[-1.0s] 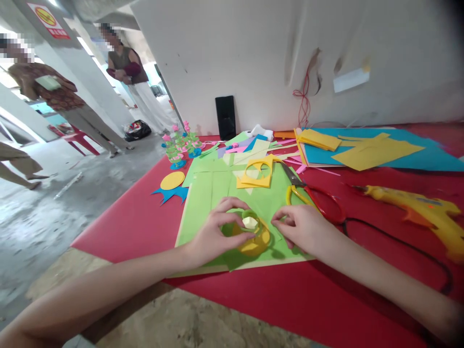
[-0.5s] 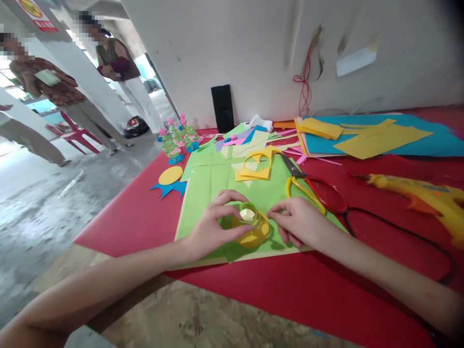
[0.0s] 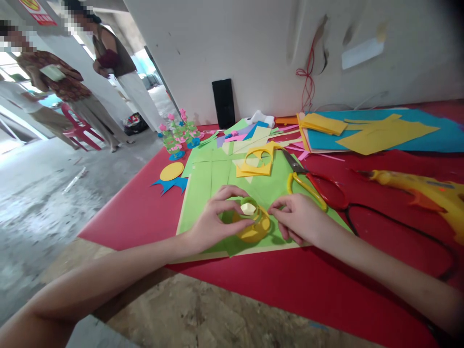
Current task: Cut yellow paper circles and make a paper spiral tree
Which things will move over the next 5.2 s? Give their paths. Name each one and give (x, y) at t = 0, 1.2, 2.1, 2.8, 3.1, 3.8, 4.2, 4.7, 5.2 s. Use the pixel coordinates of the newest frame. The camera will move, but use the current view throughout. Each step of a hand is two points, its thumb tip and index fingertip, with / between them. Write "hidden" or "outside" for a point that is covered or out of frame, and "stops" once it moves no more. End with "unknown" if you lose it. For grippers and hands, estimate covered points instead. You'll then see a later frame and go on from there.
left hand: (253, 221)/(245, 221) (254, 222)/(248, 221) (253, 222)/(249, 220) (254, 225)/(242, 207) (256, 227)/(245, 201) (257, 230)/(250, 194) (254, 231)/(256, 199) (252, 228)/(250, 197) (247, 221)/(245, 194)
right hand: (272, 213)/(268, 218) (256, 216)/(252, 214) (256, 214)/(251, 214) (256, 213)/(252, 215) (255, 215)/(254, 214) (241, 218)/(240, 210) (256, 216)/(252, 217) stops

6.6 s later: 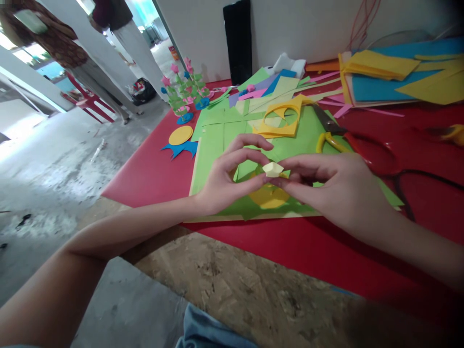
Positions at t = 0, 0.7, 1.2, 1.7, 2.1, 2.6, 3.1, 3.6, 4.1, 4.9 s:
right hand: (273, 181)/(271, 183) (306, 149)/(297, 162) (289, 159)/(269, 147) (285, 166)/(265, 148) (285, 170)/(264, 150) (284, 172)/(265, 152) (285, 172)/(265, 153) (284, 174)/(265, 150) (284, 176)/(263, 151) (286, 177)/(264, 152)

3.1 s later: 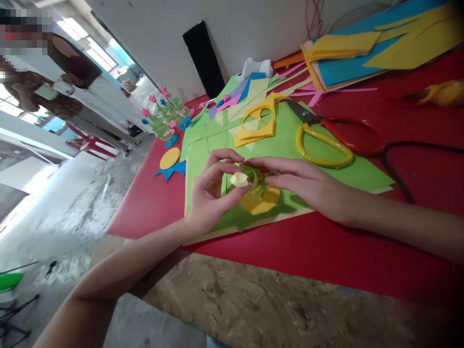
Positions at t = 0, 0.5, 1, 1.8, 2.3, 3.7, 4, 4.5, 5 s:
right hand: (264, 176)/(243, 161) (264, 178)/(241, 158) (264, 180)/(241, 160) (267, 181)/(242, 160) (266, 181)/(242, 161) (248, 147)/(234, 163) (248, 149)/(237, 166) (248, 150)/(239, 167) (248, 149)/(243, 171)

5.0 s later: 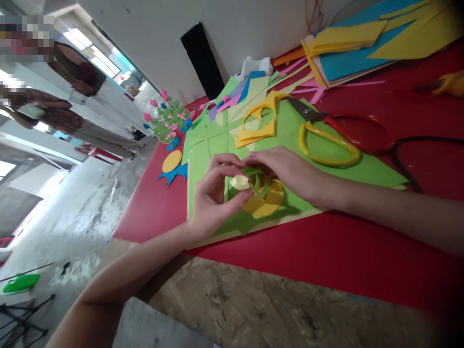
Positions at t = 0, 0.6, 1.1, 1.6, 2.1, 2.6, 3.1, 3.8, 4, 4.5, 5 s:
right hand: (248, 151)/(244, 174) (249, 153)/(240, 175) (248, 154)/(240, 173) (248, 153)/(249, 175) (248, 154)/(247, 176) (245, 156)/(244, 180) (245, 162)/(253, 185) (248, 155)/(238, 173) (250, 155)/(237, 172) (267, 143)/(256, 169) (266, 153)/(256, 172)

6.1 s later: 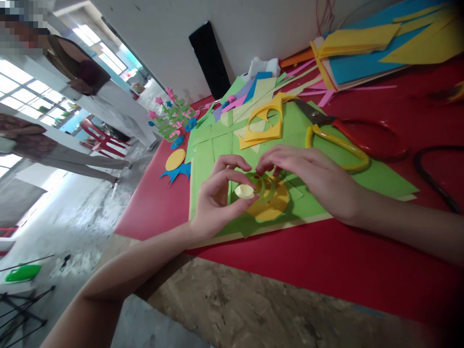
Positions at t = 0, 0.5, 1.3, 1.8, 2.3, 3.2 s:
right hand: (272, 156)/(262, 177) (271, 156)/(261, 177) (274, 152)/(262, 171) (278, 154)/(270, 173) (275, 154)/(267, 172) (273, 156)/(267, 165)

